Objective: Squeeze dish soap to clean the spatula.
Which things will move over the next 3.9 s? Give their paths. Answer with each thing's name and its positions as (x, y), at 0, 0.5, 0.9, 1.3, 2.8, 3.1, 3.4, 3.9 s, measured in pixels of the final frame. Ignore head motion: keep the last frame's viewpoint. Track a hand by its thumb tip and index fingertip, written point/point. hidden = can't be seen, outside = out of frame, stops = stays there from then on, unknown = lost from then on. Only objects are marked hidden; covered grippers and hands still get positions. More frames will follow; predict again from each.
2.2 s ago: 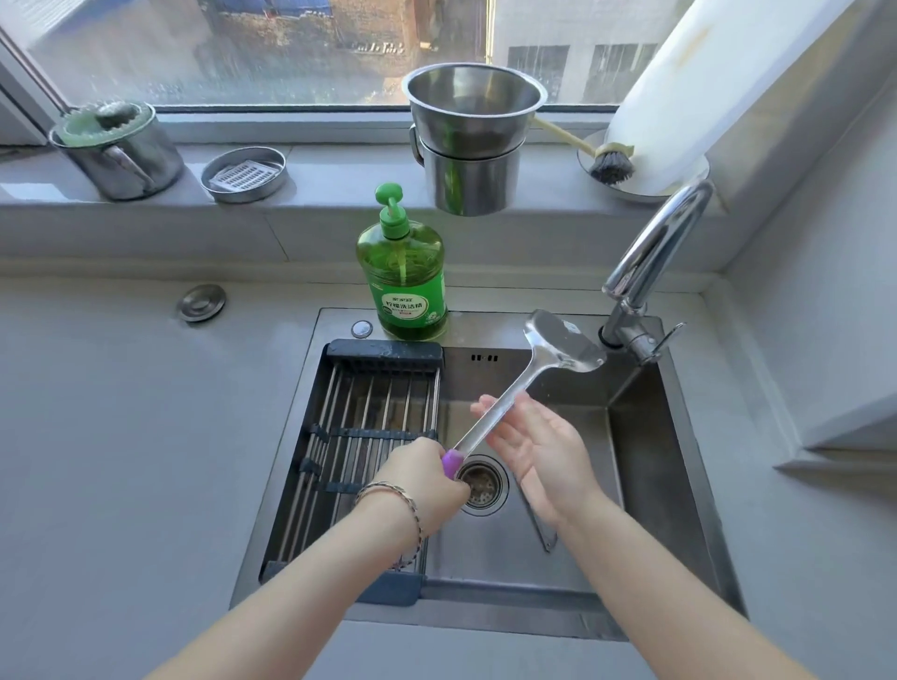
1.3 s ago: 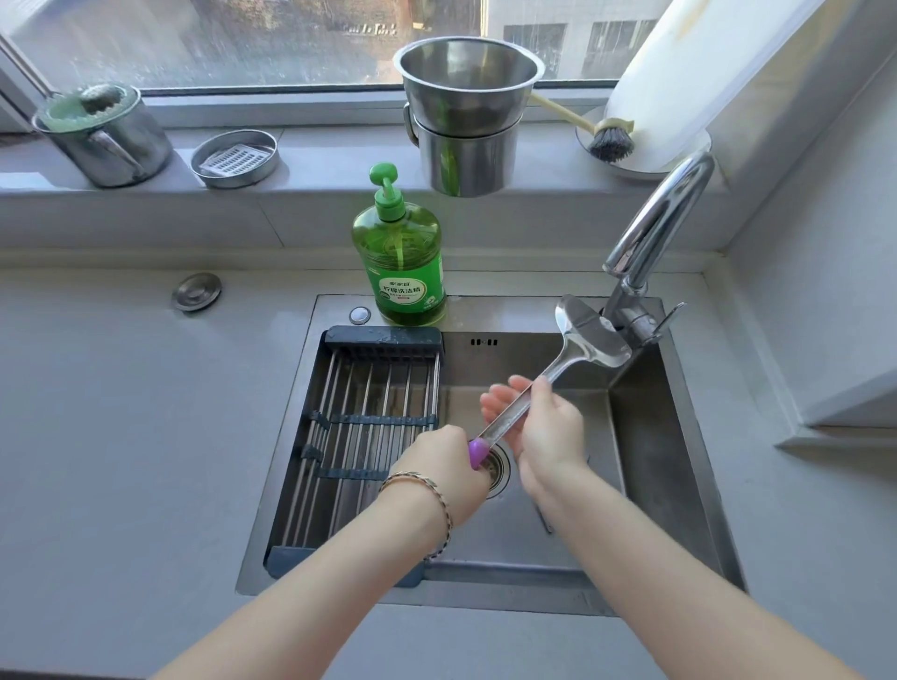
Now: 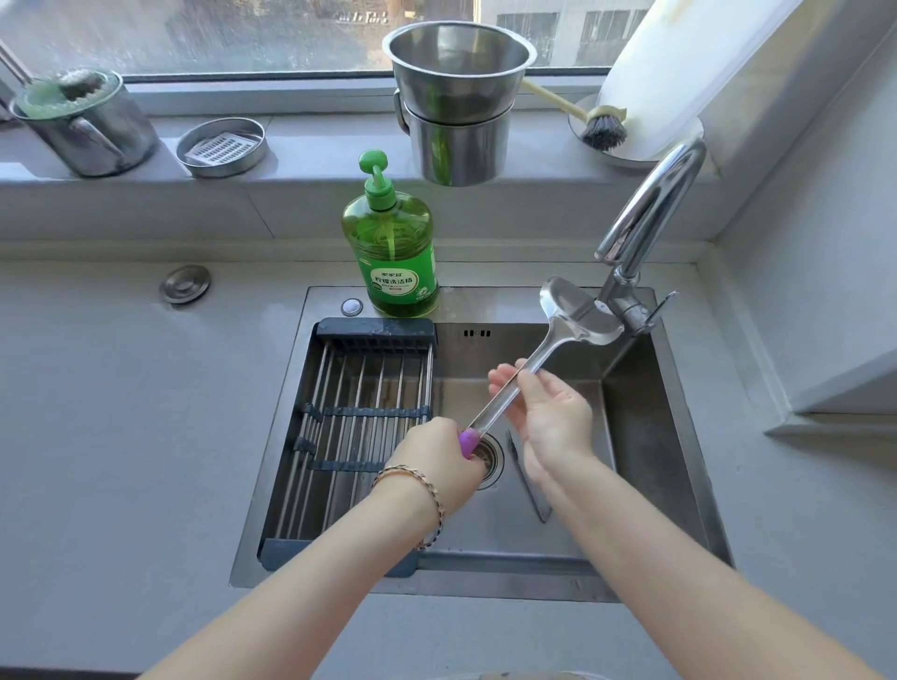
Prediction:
steel spatula with purple handle: (496, 407) (489, 407) (492, 411) (488, 411) (366, 356) (358, 323) (364, 327) (356, 321)
left hand: (470, 438)/(461, 459) (464, 440)/(454, 457) (465, 439)/(454, 457) (509, 422)/(501, 420) (277, 307)/(299, 314) (282, 285)/(300, 282) (292, 284)/(312, 283) (278, 275)/(304, 281)
right hand: (508, 375)/(507, 365) (480, 395)/(486, 382) (508, 376)/(510, 367) (476, 414)/(463, 410) (407, 196)/(408, 235) (359, 158)/(356, 190) (365, 165)/(357, 181) (376, 166)/(361, 200)

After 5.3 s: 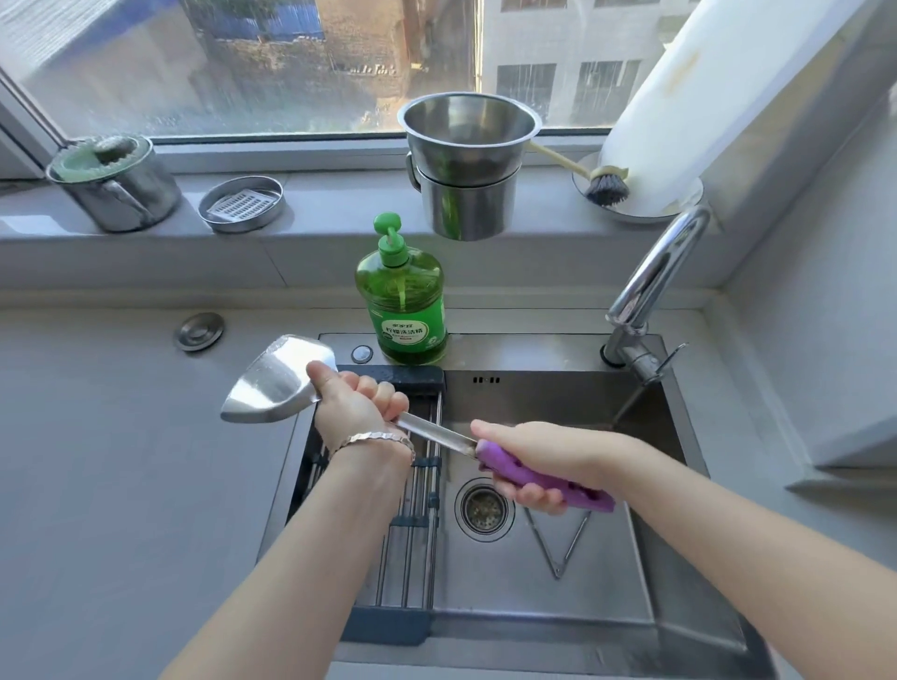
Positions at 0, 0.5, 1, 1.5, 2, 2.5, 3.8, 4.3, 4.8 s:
steel spatula with purple handle: (421, 428) (419, 448) (430, 455) (426, 450) (417, 446) (423, 448) (436, 474) (427, 454) (428, 463)
left hand: (311, 358)/(348, 393) (326, 383)/(358, 410) (338, 398)/(366, 416) (327, 384)/(355, 418) (312, 377)/(338, 413) (323, 384)/(352, 393) (334, 414)/(370, 447) (361, 398)/(380, 422) (455, 500)/(451, 486)
right hand: (468, 409)/(500, 479) (482, 430)/(524, 495) (470, 431)/(497, 471) (482, 469)/(535, 496) (532, 468)/(553, 499) (498, 468)/(546, 491) (499, 458)/(537, 530) (542, 450)/(541, 500) (554, 508)/(529, 519)

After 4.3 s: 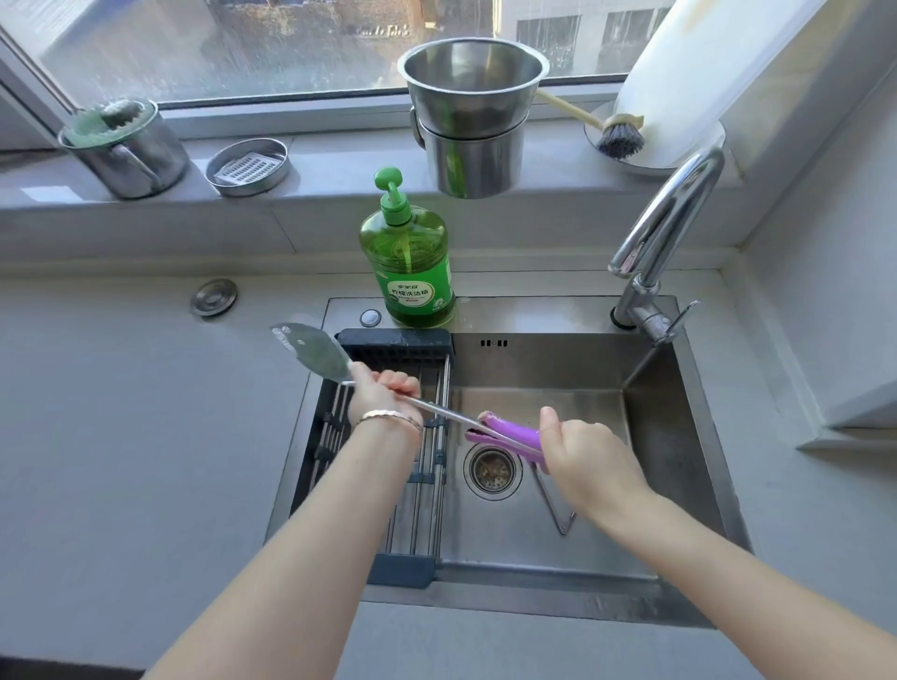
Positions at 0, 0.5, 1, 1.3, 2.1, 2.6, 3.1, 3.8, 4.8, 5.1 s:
steel spatula with purple handle: (428, 407) (430, 415) (356, 395) (383, 376) (408, 349) (399, 339) (434, 355) (457, 384) (465, 385) (466, 397)
left hand: (364, 353)/(382, 375) (456, 450)/(452, 438) (353, 395)/(332, 399) (358, 370)/(345, 376) (392, 352)/(371, 348) (385, 341)/(363, 339) (402, 364)/(388, 369) (426, 381)/(410, 382) (441, 413)/(416, 419) (446, 440)/(423, 456)
right hand: (541, 402)/(540, 452) (554, 459)/(529, 469) (410, 217)/(412, 249) (380, 177)/(377, 207) (384, 184)/(382, 201) (382, 184)/(380, 201) (452, 383)/(438, 326) (448, 362)/(449, 379) (434, 411)/(432, 372) (429, 473)/(436, 391)

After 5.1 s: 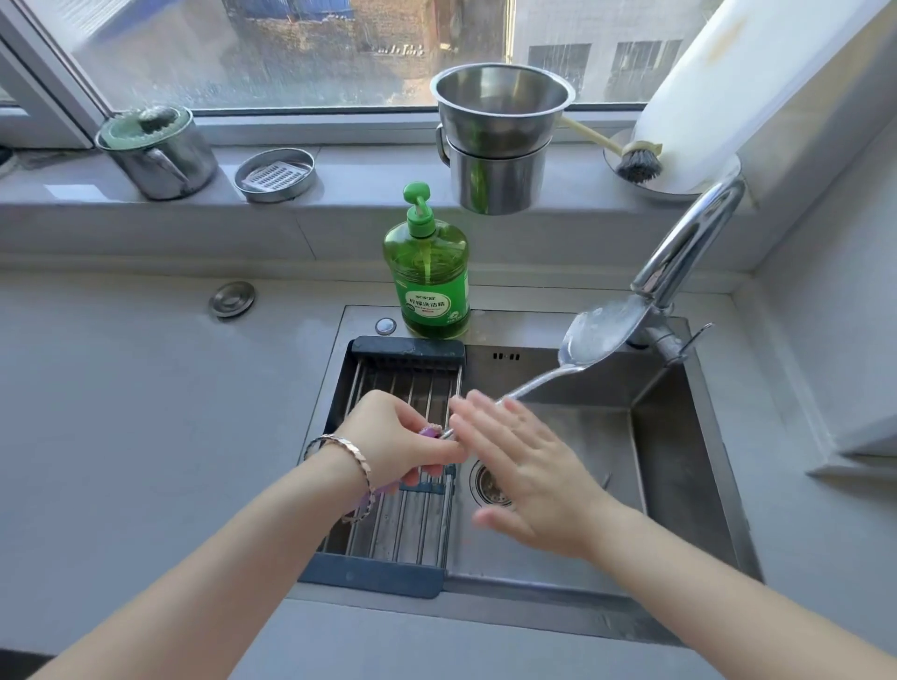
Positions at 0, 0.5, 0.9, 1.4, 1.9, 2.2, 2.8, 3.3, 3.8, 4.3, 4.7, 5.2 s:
steel spatula with purple handle: (491, 407) (469, 417) (473, 422) (462, 418) (443, 413) (445, 421) (359, 397) (367, 401) (377, 428) (405, 429) (408, 436) (413, 430)
left hand: (470, 447)/(447, 463) (462, 454)/(441, 470) (456, 450)/(438, 458) (404, 456)/(400, 449) (413, 408)/(399, 412) (431, 430)/(404, 429) (419, 386)/(359, 408) (427, 395)/(369, 410) (440, 422)/(382, 439) (459, 438)/(392, 430) (456, 447)/(386, 440) (467, 438)/(402, 441)
right hand: (454, 479)/(460, 400) (444, 482)/(459, 406) (465, 449)/(478, 397) (433, 492)/(443, 397) (539, 463)/(550, 390) (594, 384)/(577, 393) (477, 421)/(481, 345) (465, 467)/(480, 396) (495, 457)/(518, 409) (504, 454)/(531, 429) (505, 449)/(519, 449) (504, 423)/(542, 415)

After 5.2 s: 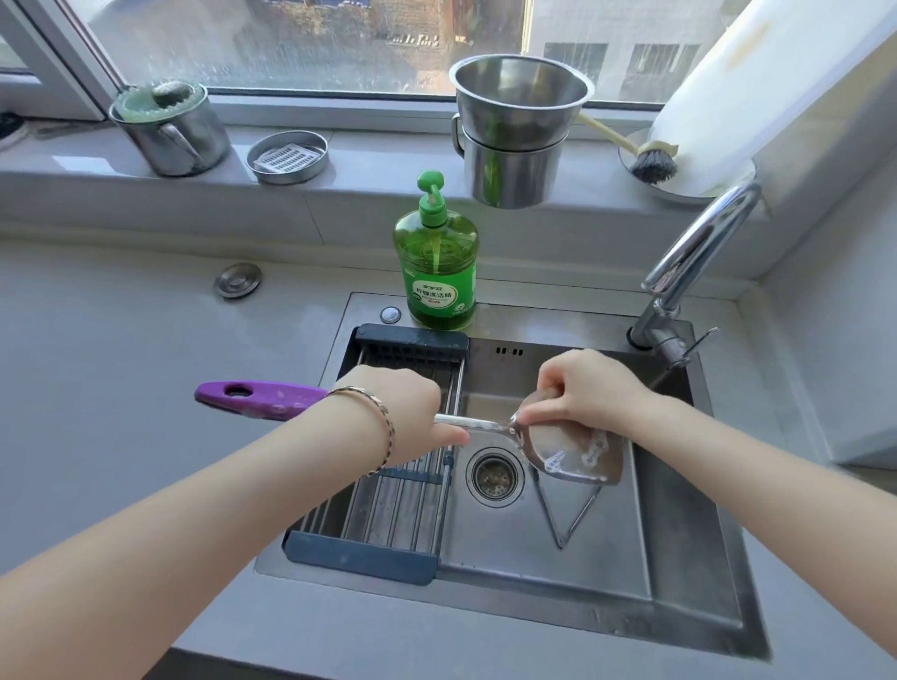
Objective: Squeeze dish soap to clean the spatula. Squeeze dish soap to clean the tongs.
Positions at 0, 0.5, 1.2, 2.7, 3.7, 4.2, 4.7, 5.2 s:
steel spatula with purple handle: (418, 416) (412, 430) (434, 434) (536, 468) (502, 481) (498, 488) stops
small steel tongs: (563, 505) (563, 505) (563, 505) (563, 505) (624, 501) (561, 394) (442, 351) (426, 332)
left hand: (471, 426)/(406, 426) (471, 430)/(409, 444) (486, 426)/(435, 450) (549, 469)/(545, 479) (541, 462)/(539, 454) (583, 426)/(567, 422) (451, 341)/(460, 345) (434, 331)/(441, 331)
right hand: (508, 415)/(546, 409) (564, 377)/(567, 386) (587, 375)/(587, 394) (661, 519)/(645, 523) (610, 513)/(609, 514) (541, 426)/(530, 421) (472, 227)/(469, 255) (416, 179)/(405, 200)

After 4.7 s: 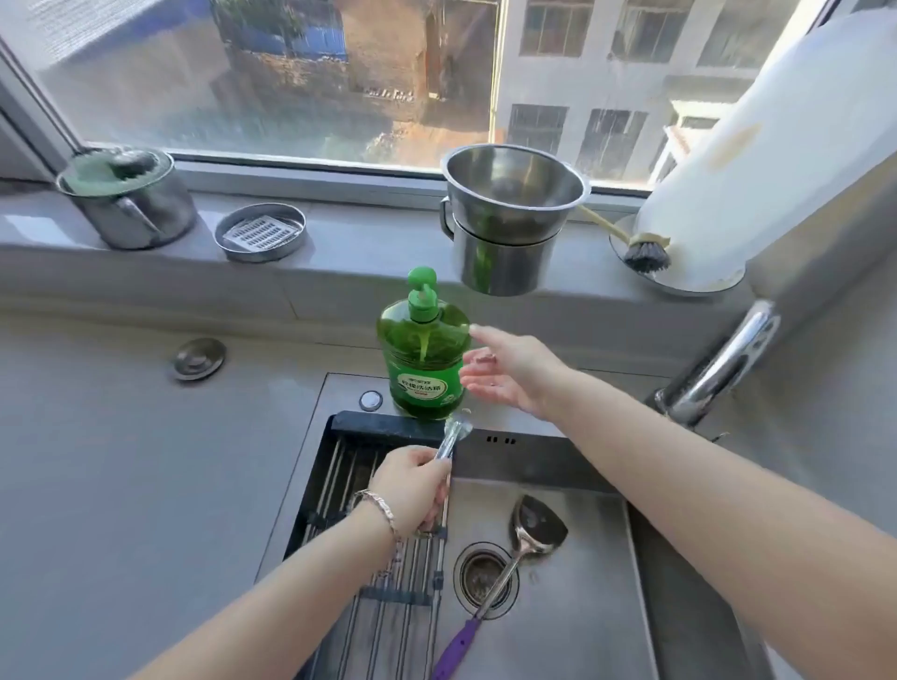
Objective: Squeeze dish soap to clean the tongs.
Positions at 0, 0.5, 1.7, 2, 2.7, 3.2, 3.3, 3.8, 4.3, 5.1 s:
small steel tongs: (433, 477) (417, 454) (474, 500) (502, 519) (544, 552) (556, 573) (556, 567) (562, 583) (554, 574) (553, 583)
left hand: (443, 463)/(454, 470) (422, 445)/(431, 451) (491, 519)/(497, 525) (510, 562)/(519, 565) outside/(563, 606) (533, 650)/(575, 607) (561, 647)/(574, 626) (570, 639)/(565, 639) (565, 636)/(558, 634) outside
right hand: (466, 332)/(462, 363) (402, 275)/(391, 300) (483, 494)/(467, 438) (511, 550)/(504, 441) outside/(498, 559) (572, 568)/(550, 528) (582, 564)/(562, 537) (509, 670)/(493, 553) (550, 676)/(525, 508) (586, 550)/(603, 507)

